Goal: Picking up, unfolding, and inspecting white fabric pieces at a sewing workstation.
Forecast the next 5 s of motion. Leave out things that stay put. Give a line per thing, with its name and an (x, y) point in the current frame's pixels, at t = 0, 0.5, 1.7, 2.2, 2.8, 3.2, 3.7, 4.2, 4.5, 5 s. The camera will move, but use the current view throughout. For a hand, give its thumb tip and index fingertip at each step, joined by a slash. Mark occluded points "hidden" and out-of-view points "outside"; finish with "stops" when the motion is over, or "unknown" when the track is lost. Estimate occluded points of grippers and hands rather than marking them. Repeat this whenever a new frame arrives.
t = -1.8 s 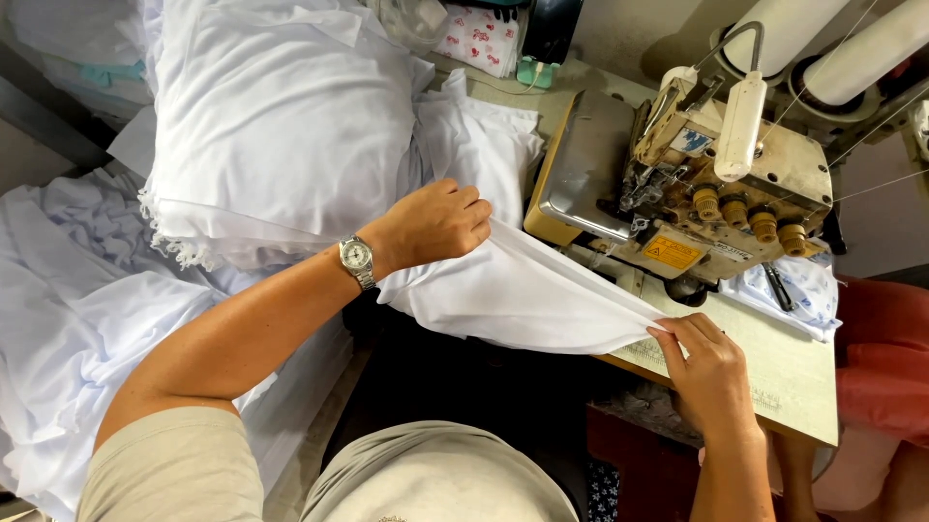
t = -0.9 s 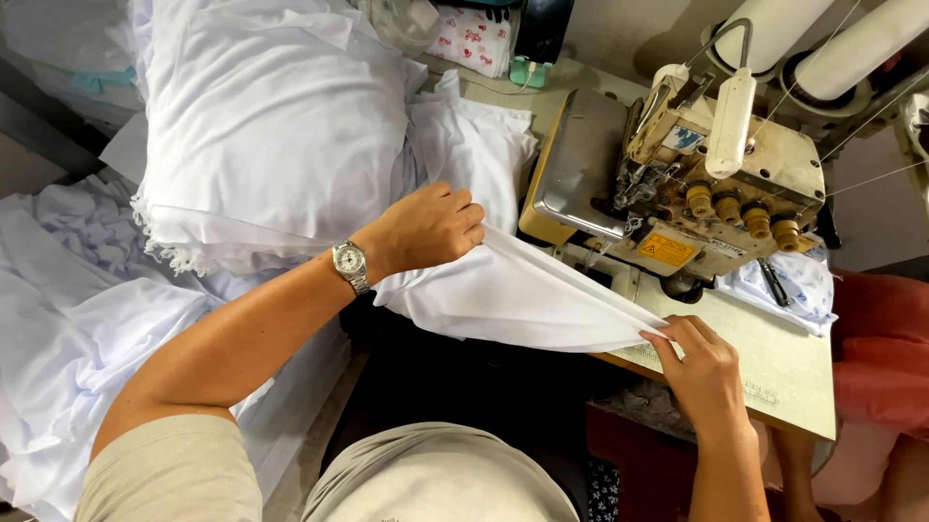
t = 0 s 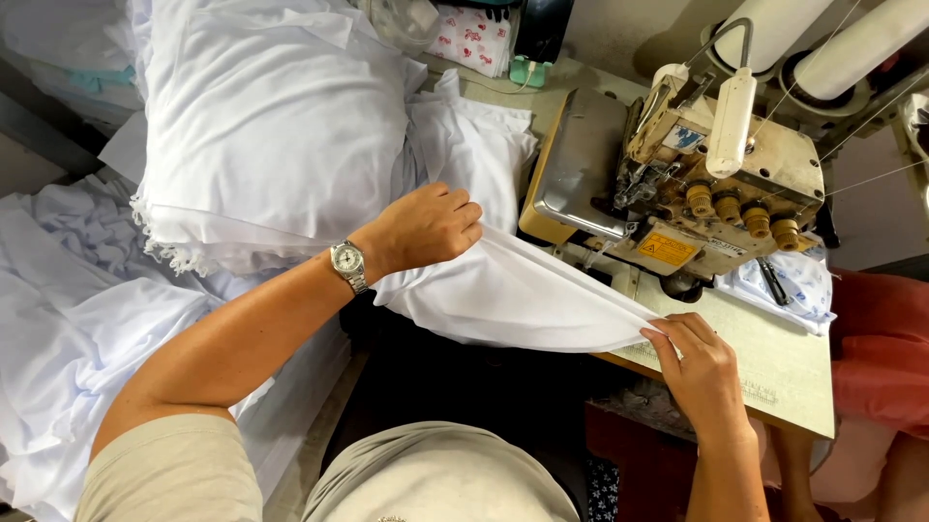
white fabric piece: (508, 296) (509, 296) (520, 287) (497, 312) (450, 166) stops
white fabric piece: (276, 119) (276, 119) (276, 119) (276, 119) (276, 119) (276, 119) (274, 108) (302, 143) (372, 161) (496, 239)
left hand: (448, 205)/(442, 239) (440, 206)/(441, 242) (429, 209)/(407, 217) (403, 262)/(379, 250) (398, 125)/(409, 106) (340, 247)/(323, 270) (343, 272)/(352, 268) (296, 214)/(304, 220) (459, 241)/(430, 269) (435, 201)/(429, 181)
right hand: (650, 334)/(650, 325) (651, 334)/(655, 331) (701, 329)/(695, 331) (682, 347)/(684, 347) (431, 178)/(425, 131) (390, 164)/(400, 158) (392, 181)/(393, 191) (416, 239)/(436, 220) (422, 271)/(425, 215) (618, 237)/(600, 238)

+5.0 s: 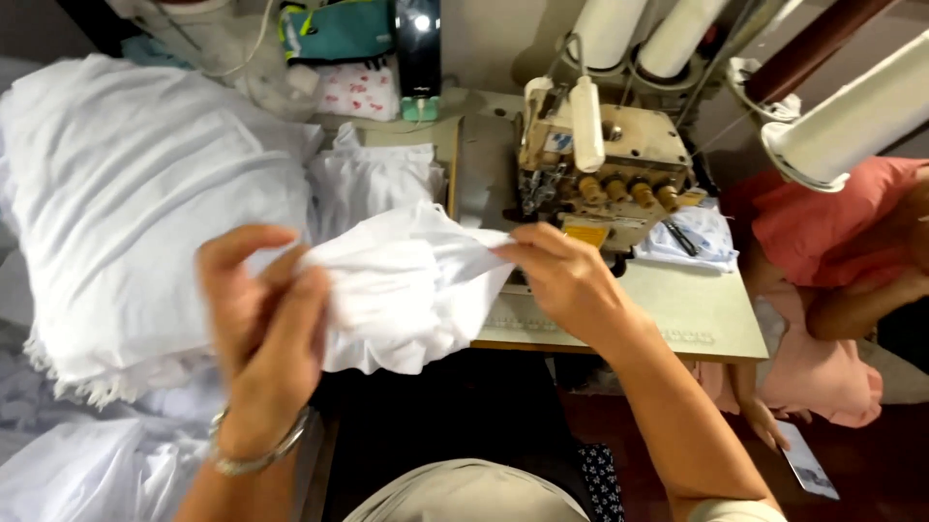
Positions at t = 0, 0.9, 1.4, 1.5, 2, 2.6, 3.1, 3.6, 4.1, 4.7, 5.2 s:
white fabric piece: (406, 287) (447, 297) (559, 293) (535, 278) (447, 261) (446, 257) (460, 252) (484, 231) (482, 219) (457, 226) (421, 233)
left hand: (325, 278)/(311, 263) (439, 266)/(468, 238) (388, 204)/(395, 222) (372, 148)/(381, 161) (482, 160)/(481, 180) (505, 228)/(510, 217) (538, 243)/(518, 203) (530, 224)/(517, 177) (468, 179)/(471, 174) (391, 217)/(398, 207) (268, 252)/(281, 232)
right hand: (517, 252)/(503, 258) (451, 341)/(464, 321) (744, 286)/(724, 271) (695, 290)/(693, 270) (469, 286)/(467, 260) (535, 253)/(558, 227) (557, 249)/(580, 233) (538, 246)/(565, 225) (519, 261)/(546, 249) (516, 264)/(522, 262) (521, 270)/(522, 275)

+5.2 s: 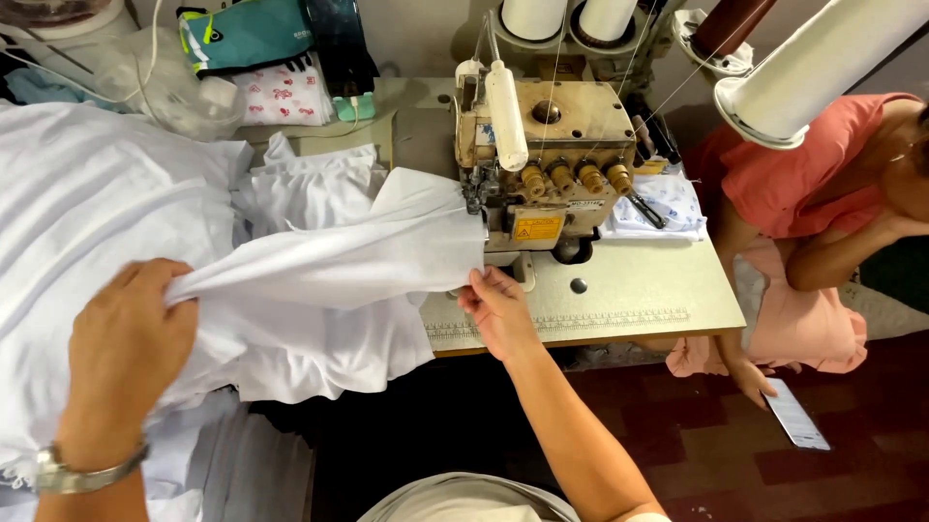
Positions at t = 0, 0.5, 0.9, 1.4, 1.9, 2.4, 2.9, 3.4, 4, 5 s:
white fabric piece: (356, 254) (331, 269) (346, 261) (337, 270) (357, 261) (373, 266) (363, 269) (353, 264) (370, 262) (366, 272)
left hand: (177, 305)/(192, 279) (192, 267)/(189, 210) (167, 288)/(206, 229) (206, 276)/(220, 222) (257, 272)/(259, 254) (251, 280)/(271, 267) (288, 272)/(290, 253) (272, 253)/(270, 243) (298, 287)/(286, 258) (294, 277)/(286, 287)
right hand: (472, 277)/(473, 283) (466, 285)/(466, 291) (464, 288)/(458, 286) (462, 289)/(454, 286) (464, 285)/(459, 289) (464, 277)/(457, 279) (470, 270)/(464, 274) stops

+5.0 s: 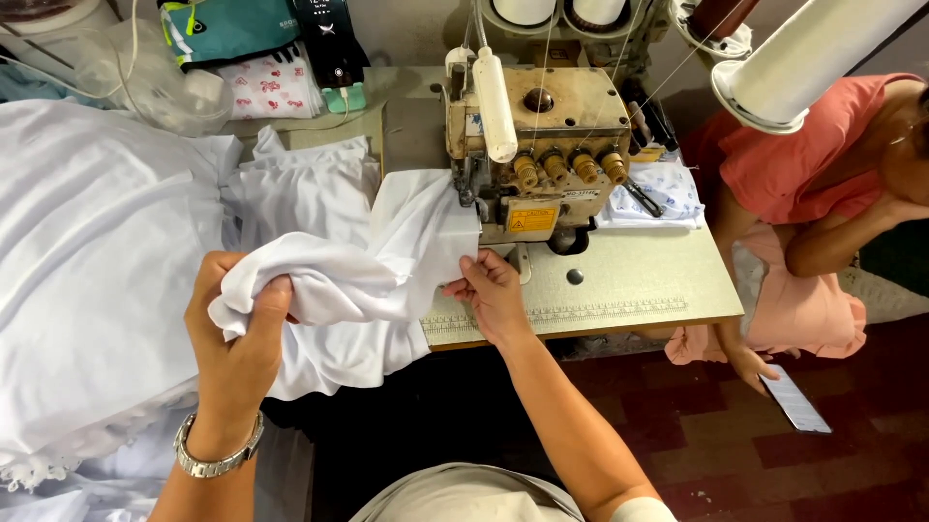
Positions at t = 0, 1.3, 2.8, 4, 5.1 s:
white fabric piece: (356, 268) (365, 264) (370, 264) (347, 250) (381, 328)
left hand: (278, 276)/(270, 286) (289, 285)/(294, 266) (312, 308)/(318, 277) (291, 313)/(276, 281) (360, 400)/(353, 401)
right hand: (465, 261)/(461, 265) (462, 264)/(457, 263) (471, 256)/(466, 253) (404, 267)/(406, 221) (410, 270)/(413, 229)

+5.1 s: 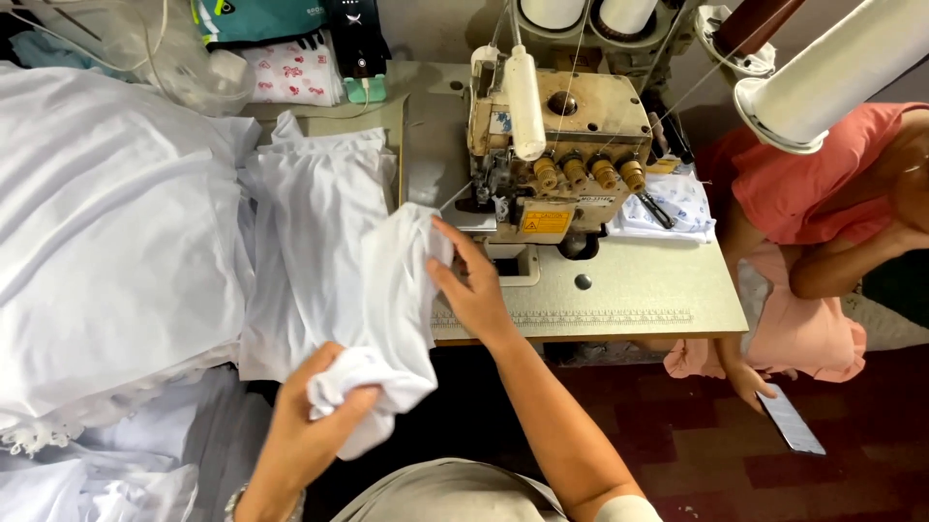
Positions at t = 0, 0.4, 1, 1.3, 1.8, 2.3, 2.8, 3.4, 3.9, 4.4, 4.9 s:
white fabric piece: (395, 319) (487, 335) (507, 323) (486, 370) (381, 392) (382, 422) (304, 377) (316, 212) stops
white fabric piece: (123, 239) (123, 239) (123, 239) (123, 239) (123, 239) (123, 239) (123, 239) (123, 239) (99, 233) (185, 251) (267, 253)
left hand: (373, 389)/(366, 389) (479, 406)/(460, 405) (491, 380)/(478, 327) (481, 351)/(477, 355) (256, 413)/(237, 428) (141, 511)/(141, 519) (175, 226)/(152, 244) (193, 290)/(188, 264) (246, 376)/(245, 363) (198, 359)/(200, 360) (357, 334)/(349, 353)
right hand: (428, 264)/(432, 223) (505, 231)/(504, 223) (517, 239)/(518, 228) (493, 340)/(488, 329) (554, 361)/(560, 346) (612, 350)/(607, 351) (402, 212)/(394, 212) (280, 265)/(265, 240) (213, 301)/(235, 296) (342, 301)/(355, 303) (379, 321)/(368, 304)

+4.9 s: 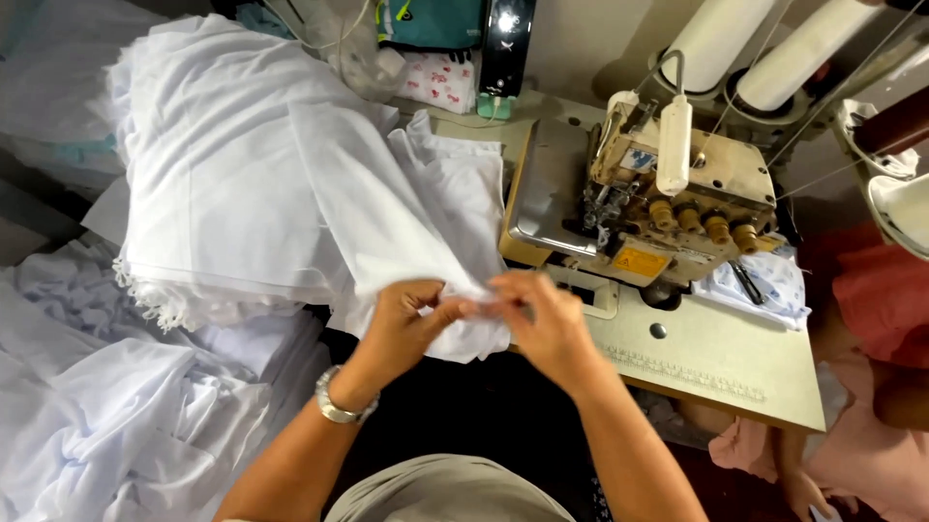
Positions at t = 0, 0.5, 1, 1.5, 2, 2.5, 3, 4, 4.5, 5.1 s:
white fabric piece: (385, 225) (498, 324) (592, 291) (503, 275) (504, 277) (513, 270) (517, 265) (512, 242) (508, 236) (465, 236)
left hand: (473, 306)/(459, 322) (376, 276)/(418, 281) (469, 160)/(478, 168) (571, 188)/(567, 200) (576, 257)/(580, 241) (589, 264)/(585, 222) (603, 250)/(586, 193) (492, 237)/(489, 224) (492, 227)/(475, 196) (350, 199)/(367, 202)
right hand: (490, 302)/(488, 283) (671, 340)/(665, 322) (845, 330)/(877, 319) (552, 288)/(554, 270) (590, 273)/(621, 236) (594, 267)/(632, 234) (599, 261)/(641, 236) (564, 283)/(591, 272) (570, 283)/(570, 285) (569, 291)/(571, 293)

